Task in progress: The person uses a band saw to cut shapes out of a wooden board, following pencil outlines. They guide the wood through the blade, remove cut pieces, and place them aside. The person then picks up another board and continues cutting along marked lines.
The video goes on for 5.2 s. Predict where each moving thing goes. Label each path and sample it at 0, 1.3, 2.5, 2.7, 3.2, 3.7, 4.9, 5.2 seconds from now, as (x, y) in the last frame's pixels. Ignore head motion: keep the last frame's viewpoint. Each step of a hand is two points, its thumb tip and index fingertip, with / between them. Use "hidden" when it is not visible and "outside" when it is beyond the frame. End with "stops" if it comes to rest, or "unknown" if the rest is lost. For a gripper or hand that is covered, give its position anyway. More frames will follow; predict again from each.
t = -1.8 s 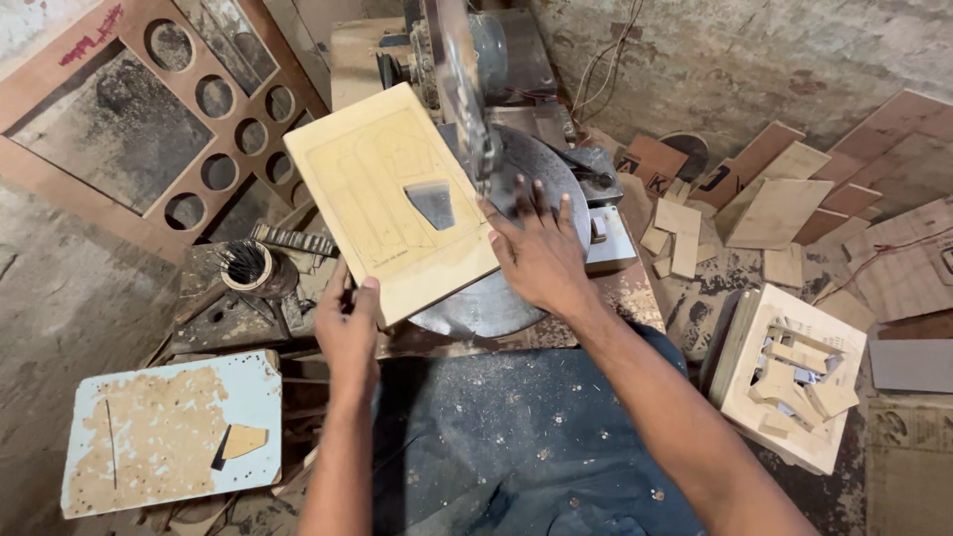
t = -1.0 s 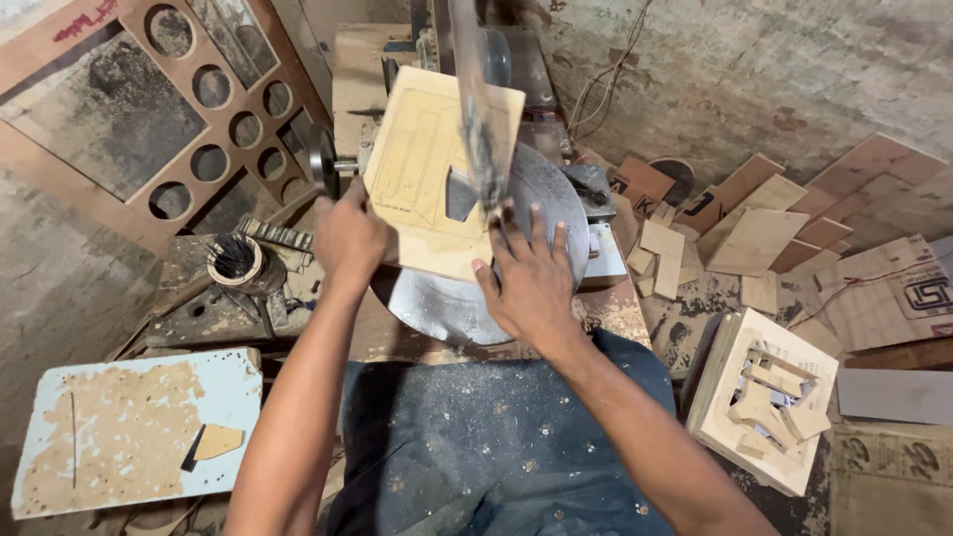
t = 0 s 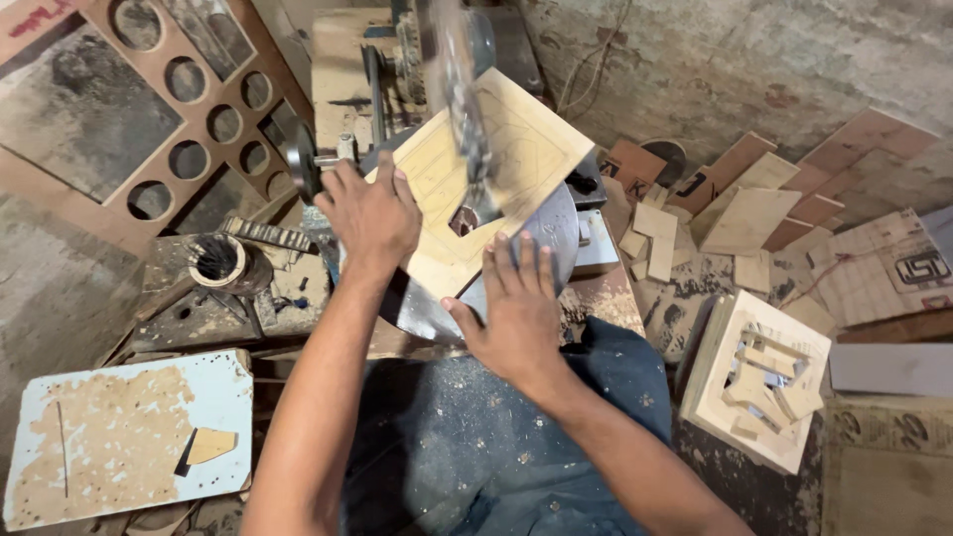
pale wooden board with pencil outlines and cutout: (469, 182) (469, 209) (467, 207) (461, 206) (472, 203) (479, 198) (464, 214) (465, 211)
wooden saw arm with metal blade clamp: (457, 92) (457, 92) (457, 92) (458, 65) (470, 77) (458, 70) (382, 142) (382, 142)
left hand: (398, 177)/(383, 151) (409, 190)/(412, 154) (499, 217)/(493, 218) (500, 219)/(491, 219) (507, 217)/(506, 211) (528, 202)/(512, 193) (430, 207)/(425, 175) (373, 243)/(368, 235)
right hand: (456, 301)/(494, 250) (588, 216)/(585, 211) (528, 141)/(526, 99) (455, 83)/(512, 22) (483, 114)/(533, 74) (496, 120)/(533, 97) (599, 101)/(599, 83) (585, 207)/(599, 229)

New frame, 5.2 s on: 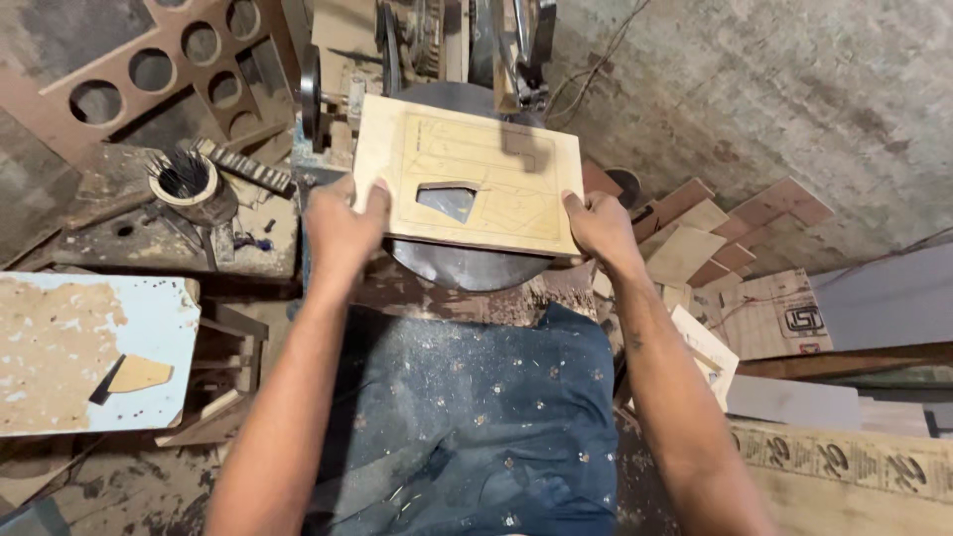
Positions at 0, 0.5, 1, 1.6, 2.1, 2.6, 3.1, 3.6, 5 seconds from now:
pale wooden board with pencil outlines and cutout: (468, 177) (461, 105) (450, 84) (457, 103) (436, 136) (431, 141) (433, 140) (430, 140) (402, 232)
wooden saw arm with metal blade clamp: (514, 52) (514, 52) (514, 52) (514, 52) (514, 52) (501, 9) (510, 8) (510, 25) (498, 74)
left hand: (381, 184)/(373, 178) (446, 208)/(435, 183) (471, 157)/(505, 178) (454, 163)/(444, 172) (331, 177)/(319, 159) (506, 190)/(496, 156) (492, 178)/(477, 134) (490, 183)/(494, 173) (439, 167)/(440, 127)
right hand: (573, 199)/(579, 223) (576, 168)/(550, 178) (571, 157)/(539, 159) (576, 157)/(546, 162) (533, 185)/(559, 167) (538, 66)/(526, 30) (502, 38)/(533, 29) (499, 94)/(532, 40) (549, 256)/(559, 217)

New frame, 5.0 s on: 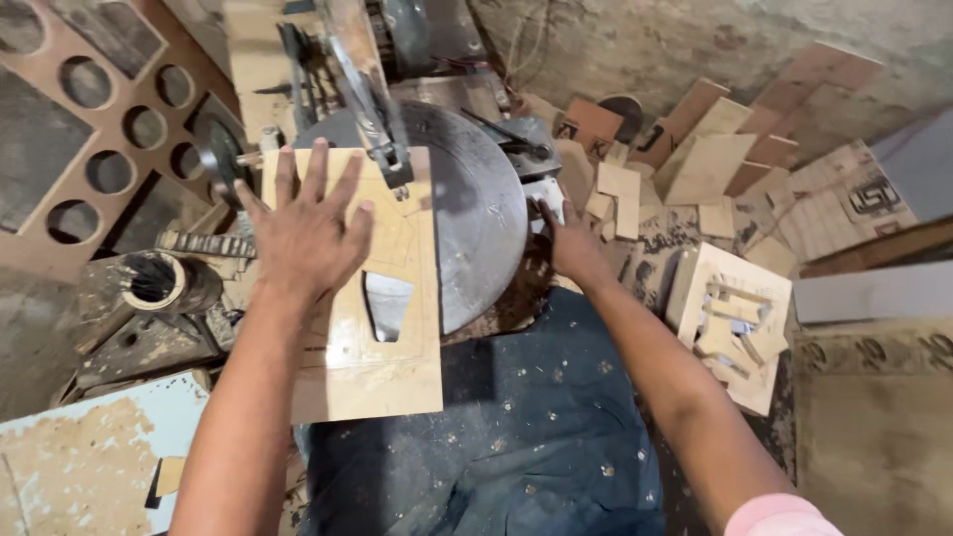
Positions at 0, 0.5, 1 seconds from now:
left hand: (367, 205)/(359, 156) (386, 209)/(381, 163) (387, 203)/(383, 157)
right hand: (538, 239)/(537, 193) (546, 211)/(547, 195) (428, 190)/(411, 146)

